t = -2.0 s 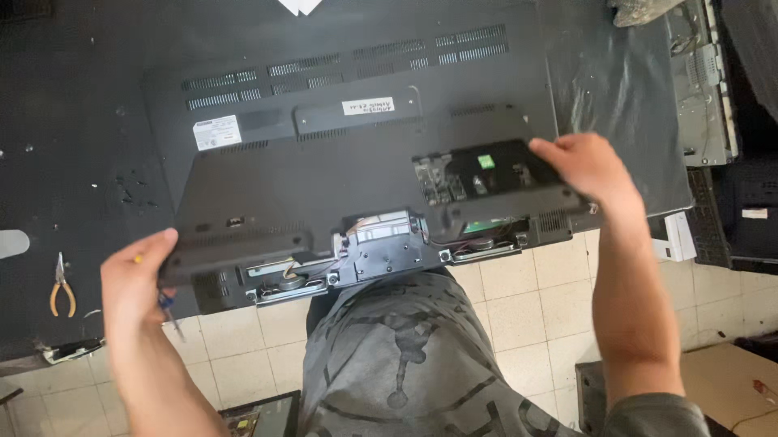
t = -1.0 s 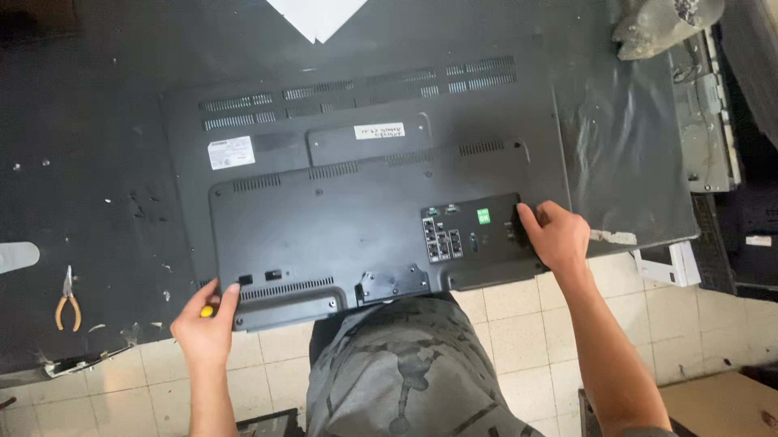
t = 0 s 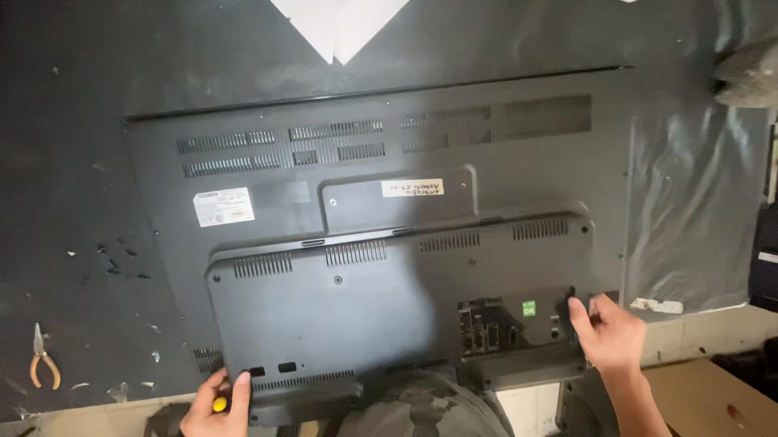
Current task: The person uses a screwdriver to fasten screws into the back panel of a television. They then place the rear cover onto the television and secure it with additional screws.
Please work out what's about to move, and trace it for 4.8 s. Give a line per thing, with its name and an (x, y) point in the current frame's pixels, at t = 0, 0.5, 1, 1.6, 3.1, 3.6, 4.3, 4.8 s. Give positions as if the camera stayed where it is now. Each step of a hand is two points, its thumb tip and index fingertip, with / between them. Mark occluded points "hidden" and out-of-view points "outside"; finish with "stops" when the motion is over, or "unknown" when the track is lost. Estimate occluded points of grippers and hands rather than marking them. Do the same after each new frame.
black plastic TV rear cover: (401, 311) (403, 310) (403, 302) (399, 305) (405, 333) (407, 354) stops
blue and yellow screwdriver: (220, 404) (219, 408) (220, 404) (217, 408) (224, 392) (263, 430) outside outside
handful of small black screws: hidden hidden hidden hidden hidden hidden (387, 403) (344, 397)
left hand: (243, 375)/(229, 375) (244, 377)/(222, 367) (242, 374)/(223, 368) (239, 377)/(220, 371) (241, 364)/(216, 362) (291, 423)/(279, 411) outside/(284, 435) outside
right hand: (576, 302)/(603, 328) (582, 309)/(609, 337) (586, 297)/(609, 325) (577, 301)/(604, 330) (558, 350)/(588, 340) (529, 372)/(533, 363) (380, 380)/(365, 360) (322, 386)/(307, 364)

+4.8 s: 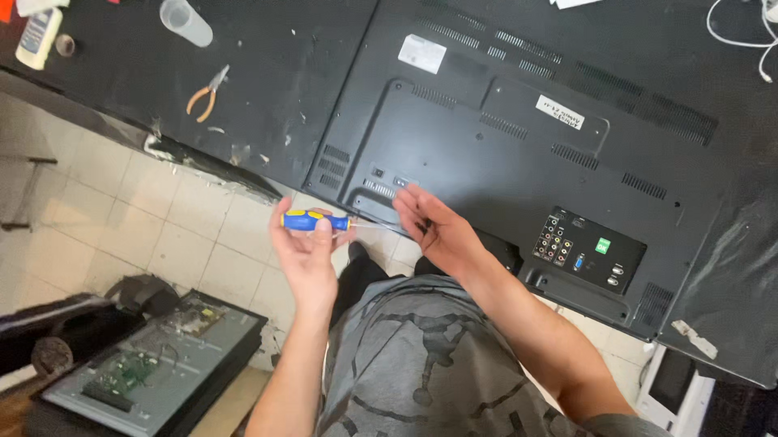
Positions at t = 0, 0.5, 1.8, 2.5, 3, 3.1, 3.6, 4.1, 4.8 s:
blue and yellow screwdriver: (333, 223) (332, 188) (333, 196) (353, 191) (359, 206) (360, 198) (355, 191) (349, 197) (338, 206)
handful of small black screws: (425, 225) (401, 219) (429, 225) hidden hidden hidden hidden hidden (410, 207)
left hand: (321, 220)/(285, 201) (326, 189)/(291, 160) (346, 197)/(337, 173) (362, 200)/(354, 187) (357, 224)/(358, 190) (372, 210)/(342, 201) (350, 209)/(352, 202) (359, 204)/(345, 206) (332, 217)/(337, 197)
right hand: (423, 198)/(410, 188) (402, 190)/(388, 181) (437, 196)/(419, 201) (362, 200)/(372, 209) (361, 211)/(377, 212) (362, 206)/(373, 211) (360, 206)/(372, 206) (361, 204)/(367, 207) (396, 204)/(398, 203)

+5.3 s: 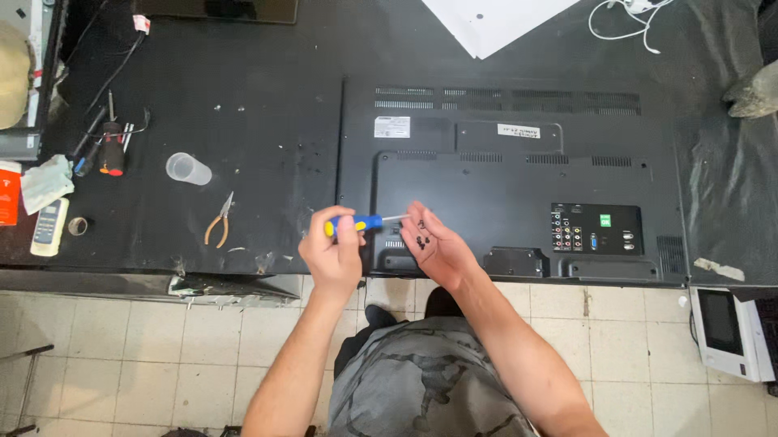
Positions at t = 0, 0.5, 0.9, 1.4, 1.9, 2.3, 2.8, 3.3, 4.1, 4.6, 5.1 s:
blue and yellow screwdriver: (363, 223) (387, 207) (397, 196) (379, 181) (357, 157) (373, 132) (387, 138) hidden hidden hidden hidden
handful of small black screws: (422, 240) (431, 225) (448, 210) (434, 210) (420, 210) (409, 210) hidden hidden hidden hidden hidden
left hand: (346, 214)/(352, 215) (371, 203)/(375, 201) (375, 193)/(378, 193) (356, 169)/(362, 176) (354, 147)/(354, 150) (389, 129)/(374, 132) (390, 149)/(383, 137) (399, 147)/(384, 148) (393, 138)/(389, 154) (391, 139)/(385, 151) (397, 139)/(391, 151)
right hand: (425, 212)/(416, 204) (427, 193)/(417, 196) (443, 180)/(427, 186) (419, 191)/(413, 191) (399, 187)/(391, 188) (417, 174)/(396, 185) (394, 166)/(393, 172) (396, 162)/(397, 174) (392, 159)/(402, 173) (384, 166)/(397, 171) (386, 164)/(400, 173)

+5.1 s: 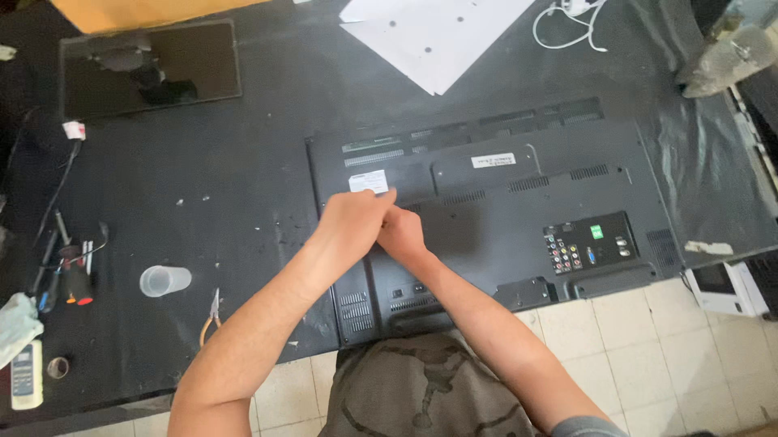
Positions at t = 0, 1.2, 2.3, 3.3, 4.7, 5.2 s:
blue and yellow screwdriver: hidden (482, 228) (655, 199) (662, 147) hidden hidden
left hand: (381, 206)/(377, 219) (470, 224)/(467, 216) (660, 206)/(642, 191) (680, 152)/(660, 142) (669, 167)/(660, 169) (660, 152)/(660, 162)
right hand: (371, 219)/(387, 226) (505, 231)/(487, 231) (629, 185)/(611, 182) (664, 175)/(648, 175) (615, 181)/(625, 190) (617, 176)/(630, 185)

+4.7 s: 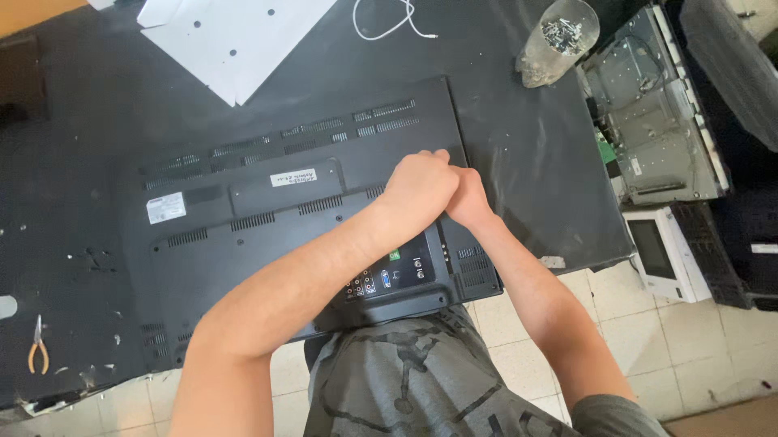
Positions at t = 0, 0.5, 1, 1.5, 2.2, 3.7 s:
blue and yellow screwdriver: hidden hidden hidden (404, 156) (340, 309) (392, 291)
left hand: (444, 185)/(439, 187) (428, 170)/(428, 182) (428, 170)/(425, 182) (402, 162)/(393, 147) (313, 296)/(335, 289) (384, 290)/(371, 276)
right hand: (440, 189)/(448, 199) (437, 185)/(445, 196) (433, 182)/(444, 194) (487, 170)/(485, 172) (450, 259)/(429, 281) (451, 295)/(426, 280)

